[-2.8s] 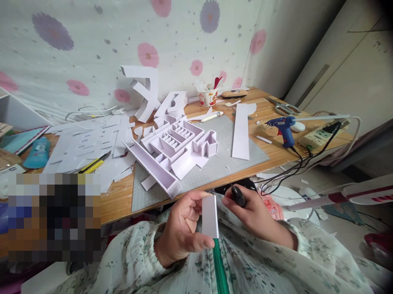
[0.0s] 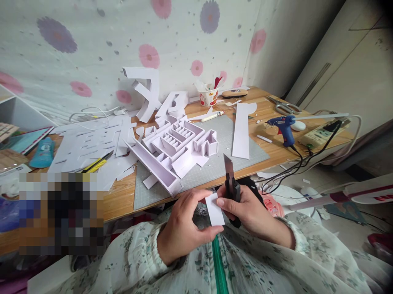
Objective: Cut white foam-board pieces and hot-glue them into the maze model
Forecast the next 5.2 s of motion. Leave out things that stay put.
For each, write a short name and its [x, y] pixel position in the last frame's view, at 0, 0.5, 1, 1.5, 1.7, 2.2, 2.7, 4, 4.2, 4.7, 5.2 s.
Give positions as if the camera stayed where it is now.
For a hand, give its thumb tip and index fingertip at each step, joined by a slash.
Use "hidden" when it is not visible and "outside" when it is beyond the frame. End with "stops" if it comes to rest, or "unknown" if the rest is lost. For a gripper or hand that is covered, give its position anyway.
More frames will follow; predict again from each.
small white foam-board piece: [215, 210] [213, 207] [216, 206] [208, 206] [209, 205] [212, 211] [212, 212] [211, 220] [210, 220] [217, 220] [220, 221]
black utility knife: [232, 188] [234, 186] [231, 188] [232, 205] [234, 212] [234, 213] [233, 213] [233, 206] [233, 204] [236, 196] [232, 192]
left hand: [216, 222]/[212, 195] [216, 221]/[209, 194] [228, 236]/[213, 190] [216, 225]/[206, 191] [216, 225]/[209, 191] [219, 234]/[214, 194] [217, 235]/[213, 196] [219, 247]/[213, 200] [218, 246]/[211, 200] [216, 235]/[217, 208] [224, 244]/[220, 208]
right hand: [215, 201]/[217, 202] [218, 198]/[220, 204] [218, 199]/[218, 202] [231, 209]/[231, 208] [243, 216]/[236, 212] [243, 215]/[237, 213] [243, 216]/[236, 214] [240, 211]/[236, 210] [237, 208]/[235, 208] [222, 209]/[227, 213] [216, 204]/[223, 211]

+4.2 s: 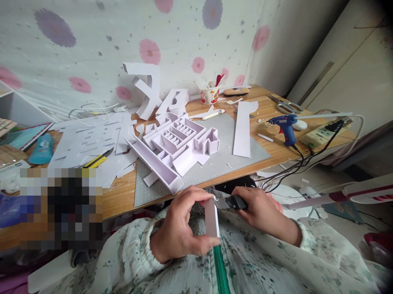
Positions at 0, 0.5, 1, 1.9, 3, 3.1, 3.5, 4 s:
small white foam-board piece: [211, 218] [217, 218] [220, 218] [215, 208] [211, 202] [211, 203] [214, 208] [219, 221]
black utility knife: [234, 203] [236, 195] [230, 191] [228, 196] [230, 196] [230, 197] [229, 200] [233, 189]
left hand: [220, 243]/[212, 198] [216, 233]/[218, 206] [225, 241]/[221, 206] [216, 223]/[214, 196] [211, 214]/[208, 190] [212, 216]/[209, 191] [218, 222]/[212, 194] [231, 249]/[221, 206]
right hand: [238, 206]/[235, 207] [223, 207]/[227, 211] [217, 202]/[224, 209] [216, 213]/[223, 214] [217, 209]/[223, 213] [217, 211]/[224, 213] [219, 217]/[224, 217] [222, 200]/[224, 207]

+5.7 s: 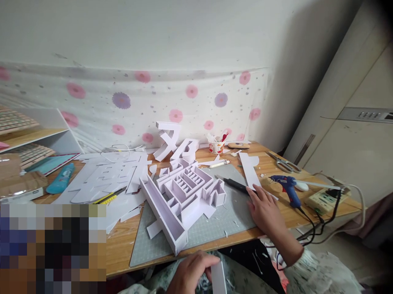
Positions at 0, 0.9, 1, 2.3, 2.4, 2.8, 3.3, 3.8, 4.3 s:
small white foam-board piece: [218, 278] [214, 284] [216, 283] [210, 286] [209, 285] [207, 285] [208, 289] [212, 289] [210, 277]
black utility knife: [235, 185] [243, 188] stops
long white foam-board strip: [249, 171] [253, 179] stops
left hand: outside/[219, 266] outside/[214, 263] outside/[217, 264] outside/[209, 262] outside/[209, 262] outside/[206, 262] outside/[207, 264] outside/[211, 264] outside/[210, 256]
right hand: [251, 199]/[246, 189] [232, 230]/[224, 214] [231, 229]/[223, 212] [224, 256]/[216, 242] [219, 258]/[210, 249] [220, 255]/[217, 255] [205, 228]/[200, 232] [207, 224]/[200, 229] [206, 226]/[201, 233]

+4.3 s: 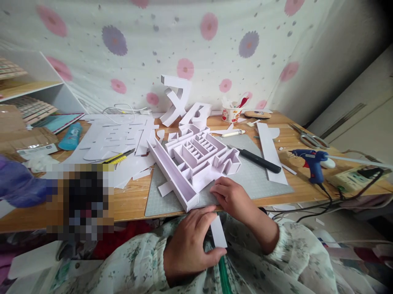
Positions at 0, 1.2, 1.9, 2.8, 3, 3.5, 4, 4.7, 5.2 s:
small white foam-board piece: [218, 232] [220, 239] [225, 255] [227, 247] [228, 246] [233, 248] [235, 232] [189, 177] hidden
left hand: [217, 247]/[219, 217] [220, 255]/[218, 220] [228, 279]/[219, 228] [226, 271]/[217, 225] [225, 266]/[217, 223] [225, 266]/[218, 222] [208, 222]/[204, 194] [184, 181]/[182, 164] [269, 206]/[279, 218]
right hand: [215, 191]/[210, 196] [252, 203]/[255, 198] [210, 218]/[206, 194] [243, 196]/[241, 195] [274, 198]/[277, 194] [323, 207]/[316, 190] [313, 208]/[317, 195] [298, 205]/[296, 195] [285, 210]/[285, 204]

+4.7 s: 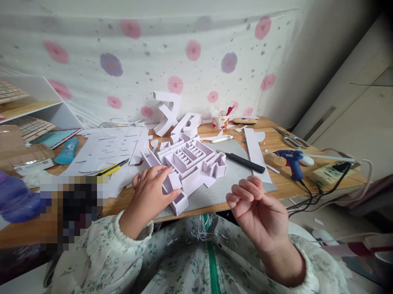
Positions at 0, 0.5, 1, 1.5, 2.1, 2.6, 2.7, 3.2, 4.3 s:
left hand: [174, 186]/[172, 170] [235, 198]/[241, 206] [229, 198]/[238, 210] [223, 201]/[235, 213] [222, 205]/[235, 218] [222, 209]/[235, 223] [221, 210]/[234, 223] [218, 211]/[227, 225] [194, 238]/[201, 241]
right hand: [260, 196]/[263, 188] [247, 199]/[250, 195] [245, 203]/[247, 202] [245, 204]/[244, 203] [244, 207]/[246, 203] [244, 206]/[246, 201] [245, 207]/[247, 201] [247, 208]/[249, 202] [257, 210]/[254, 210]

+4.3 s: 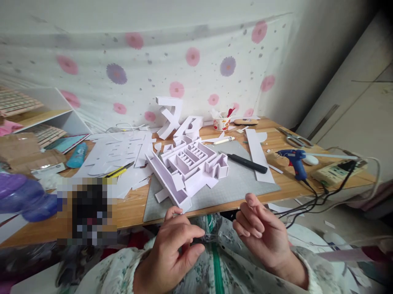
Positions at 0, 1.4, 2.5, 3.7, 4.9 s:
small white foam-board piece: [178, 182] [228, 220] [212, 205] [201, 203] [201, 203]
blue hot glue gun: [295, 158] [295, 158] [297, 205] [263, 225] [262, 226]
left hand: [197, 235]/[203, 237] [219, 229]/[231, 216] [206, 201]/[203, 201] [196, 200]/[193, 200] [196, 200]/[192, 198]
right hand: [257, 207]/[255, 208] [226, 229]/[231, 234] [276, 215]/[272, 208] [244, 235]/[246, 235] [244, 237]/[242, 239]

